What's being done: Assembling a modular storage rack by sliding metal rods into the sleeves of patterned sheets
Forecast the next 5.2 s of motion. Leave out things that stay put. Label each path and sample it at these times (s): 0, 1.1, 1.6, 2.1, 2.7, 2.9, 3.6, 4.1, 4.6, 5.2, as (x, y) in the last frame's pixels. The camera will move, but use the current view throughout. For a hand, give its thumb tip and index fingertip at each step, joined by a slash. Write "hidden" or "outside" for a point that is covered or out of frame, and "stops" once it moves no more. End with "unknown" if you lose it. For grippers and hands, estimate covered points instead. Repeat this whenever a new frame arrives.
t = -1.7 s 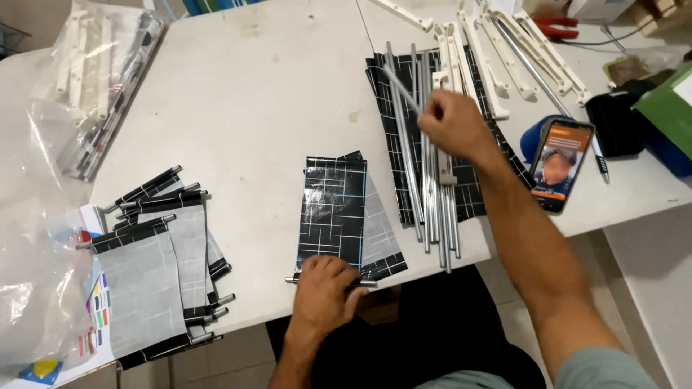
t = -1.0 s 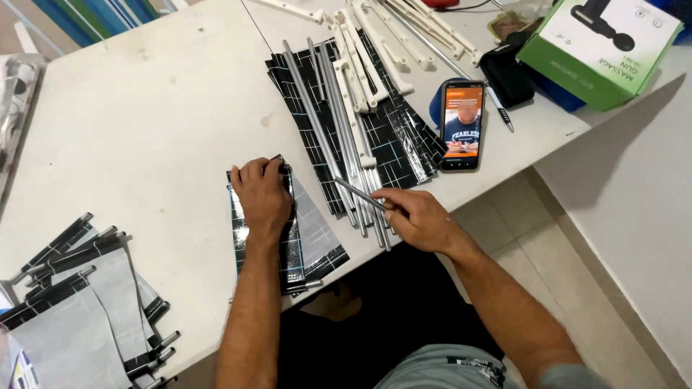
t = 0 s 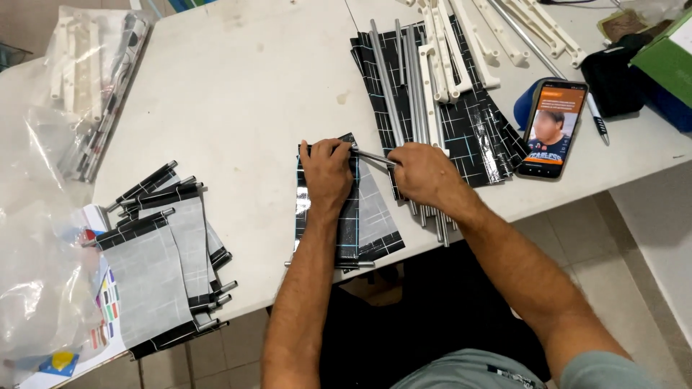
small black patterned sheet with grey back: (333, 211) (337, 204) (224, 154) (114, 226) (144, 246) stops
small black patterned sheet with grey back: (376, 216) (376, 216) (376, 216) (376, 216) (376, 216) (376, 216) (355, 201) (350, 195) stops
short metal rod: (375, 158) (320, 149) hidden hidden hidden hidden hidden hidden hidden hidden
white plastic bracket: (430, 99) (430, 99) (430, 99) (430, 99) (430, 99) (430, 99) (430, 99) (430, 99) (410, 49) (416, 46)
left hand: (345, 152)/(351, 146) (348, 143)/(354, 135) (199, 126)/(205, 102) (145, 283)/(154, 279) (310, 244)/(307, 232) (331, 207)/(328, 198) (351, 158)/(345, 135) stops
right hand: (397, 168)/(394, 169) (387, 139)/(384, 122) (400, 255)/(397, 247) (383, 267)/(382, 261) (383, 265)/(385, 260) (382, 264)/(383, 257) (401, 118)/(399, 106) (416, 75)/(414, 55) (407, 83)/(427, 58) (432, 82)/(444, 71)

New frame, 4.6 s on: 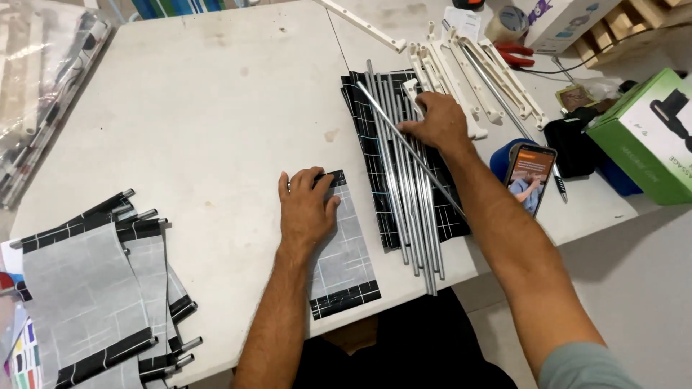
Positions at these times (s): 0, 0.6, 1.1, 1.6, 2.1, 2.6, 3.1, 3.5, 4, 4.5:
small black patterned sheet with grey back: (342, 246) (341, 247) (343, 248) (345, 247) (348, 248) (348, 252) (345, 248) (344, 249) (339, 252) (350, 266)
short metal rod: hidden hidden hidden hidden hidden hidden (442, 107) (375, 100) (399, 91) (520, 204)
short metal rod: hidden hidden hidden hidden hidden hidden hidden hidden (393, 99) (524, 211)
white plastic bracket: (415, 106) (427, 108) (439, 143) stops
right hand: (398, 129)/(417, 106) (423, 131)/(434, 122) (411, 192)/(424, 208) (421, 192)/(425, 185) (417, 181)/(429, 161) (441, 130)/(440, 129) (440, 122)/(444, 124) (389, 126)/(391, 127) (403, 130)/(404, 127) (544, 213)/(533, 197)

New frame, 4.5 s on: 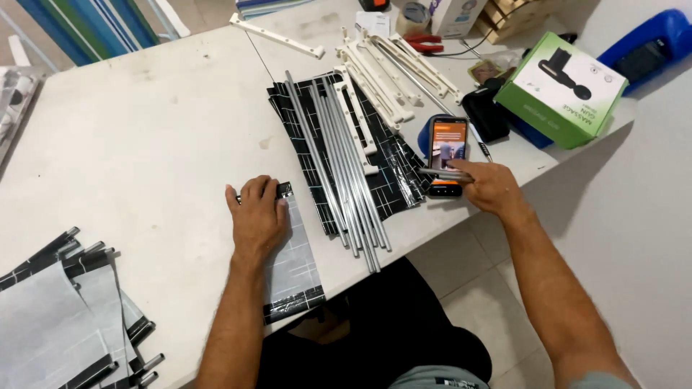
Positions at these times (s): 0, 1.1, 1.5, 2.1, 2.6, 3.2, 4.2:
small black patterned sheet with grey back: (289, 256) (282, 292) (283, 295) (334, 309) (347, 318) (345, 313) (261, 269)
short metal rod: (443, 172) (334, 243) (342, 242) (353, 275) (363, 277) (391, 278) (257, 206)
short metal rod: (449, 177) (350, 253) (360, 258) (403, 274) (408, 282) (408, 274) (376, 278)
left hand: (280, 203)/(277, 183) (279, 248)/(284, 233) (277, 249)/(281, 226) (309, 289)/(308, 258) (329, 308)/(326, 263) (337, 279)/(350, 258) (256, 210)/(264, 199)
right hand: (465, 175)/(453, 163) (364, 260)/(355, 251) (369, 266)/(360, 253) (380, 260)/(371, 252) (394, 261)/(385, 253) (387, 267)/(382, 261) (365, 300)/(367, 289)

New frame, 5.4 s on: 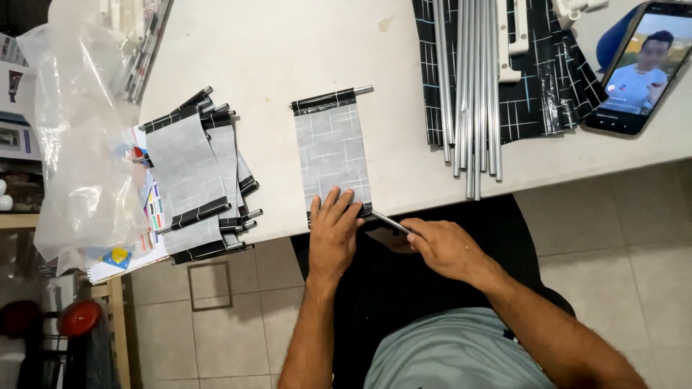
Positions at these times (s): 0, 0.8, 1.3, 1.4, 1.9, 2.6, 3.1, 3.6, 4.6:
small black patterned sheet with grey back: (332, 157) (341, 148) (237, 44) (193, 30) (189, 151) stops
short metal rod: (335, 96) (335, 96) (301, 106) (256, 83) hidden hidden hidden hidden hidden
short metal rod: (394, 224) (304, 220) hidden hidden hidden hidden hidden hidden hidden
bunch of long metal rods: (474, 86) (474, 86) (474, 86) (474, 86) (474, 86) (474, 86) (484, 66) (503, 57) (474, 2)
stack of large black patterned sheets: (514, 70) (514, 70) (514, 70) (514, 70) (514, 70) (495, 56) (489, 39) (470, 46) (448, 70)
left hand: (364, 220)/(362, 204) (358, 218)/(362, 206) (171, 3)/outside outside (205, 195)/(209, 183) (447, 85)/(424, 83) (471, 73)/(452, 66) (455, 90)/(447, 78) (422, 112)/(413, 89)
right hand: (410, 235)/(397, 224) (346, 198)/(340, 190) (364, 187)/(367, 185) (364, 187)/(368, 185) (360, 196)/(364, 193) (504, 110)/(528, 85) (510, 113)/(525, 92) (488, 132)/(529, 80) (470, 72)/(490, 36)

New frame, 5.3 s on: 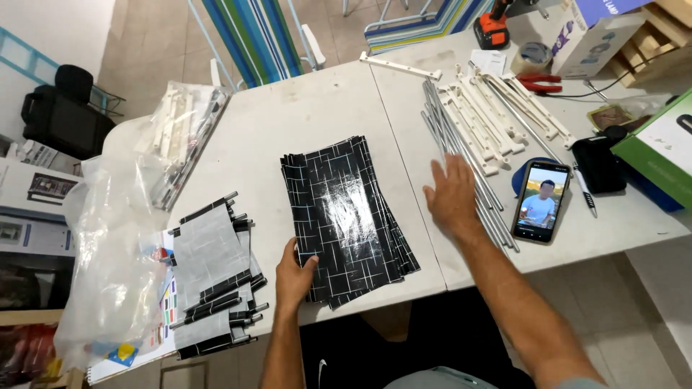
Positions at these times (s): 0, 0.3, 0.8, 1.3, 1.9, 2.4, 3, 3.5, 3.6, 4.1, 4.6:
stack of large black patterned sheets: (344, 221) (347, 222) (348, 214) (363, 167) stops
large black patterned sheet with grey back: (342, 219) (342, 218) (348, 210) (388, 144) (342, 233) (343, 242) (341, 242) (350, 240) (349, 241) (347, 241) (342, 245)
long metal rod: hidden (441, 155) (441, 155) (441, 155) (441, 155) (441, 152) (529, 154) (509, 267) (507, 269) (504, 274) (543, 264)
left hand: (314, 258)/(296, 238) (317, 246)/(295, 225) (316, 231)/(304, 221) (312, 199)/(311, 206) (316, 283)/(326, 283) (321, 282)/(325, 273) (414, 224)/(418, 210) (416, 224)/(420, 211) (415, 224)/(420, 211) (415, 224)/(419, 211) (417, 231)/(425, 226)
right hand: (425, 189)/(433, 165) (405, 218)/(410, 201) (407, 215)/(413, 198) (413, 217)/(417, 201) (453, 210)/(454, 200) (457, 210)/(464, 212) (535, 228)/(516, 217) (562, 313)/(555, 307) (561, 316)/(553, 310) (554, 316)/(546, 312) (560, 281)/(557, 269)

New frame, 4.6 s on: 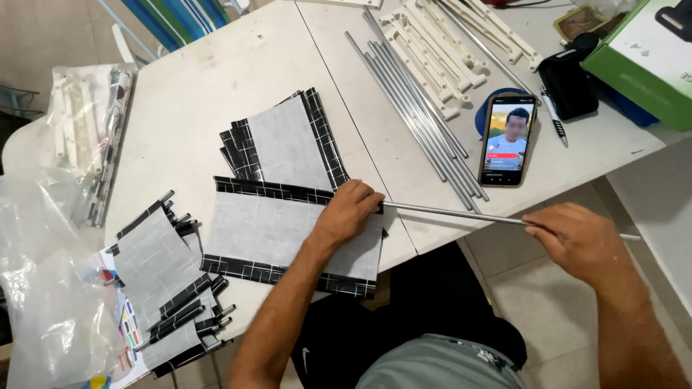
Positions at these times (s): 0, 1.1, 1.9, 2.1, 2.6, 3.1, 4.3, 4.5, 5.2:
large black patterned sheet with grey back: (294, 236) (294, 223) (292, 215) (290, 198) (291, 196) (288, 195) (293, 200) (296, 197) (303, 207)
long metal rod: (508, 220) (416, 195) (389, 174) (301, 153) stops
long metal rod: hidden hidden hidden (392, 99) (392, 99) (397, 102) (489, 268) (488, 258) (462, 260)
left hand: (373, 203)/(382, 196) (367, 192)/(367, 190) (360, 173)/(368, 171) (340, 154)/(358, 139) (364, 255)/(366, 238) (362, 250)/(360, 242) (357, 244)/(357, 241) (362, 247)/(364, 245) (382, 254)/(375, 250)
right hand: (528, 232)/(524, 218) (466, 187)/(464, 185) (400, 179)/(400, 167) (422, 195)/(428, 175) (423, 177)/(435, 166) (423, 158)/(432, 164) (522, 276)/(515, 265) (518, 263)/(511, 253) (491, 263)/(486, 257)

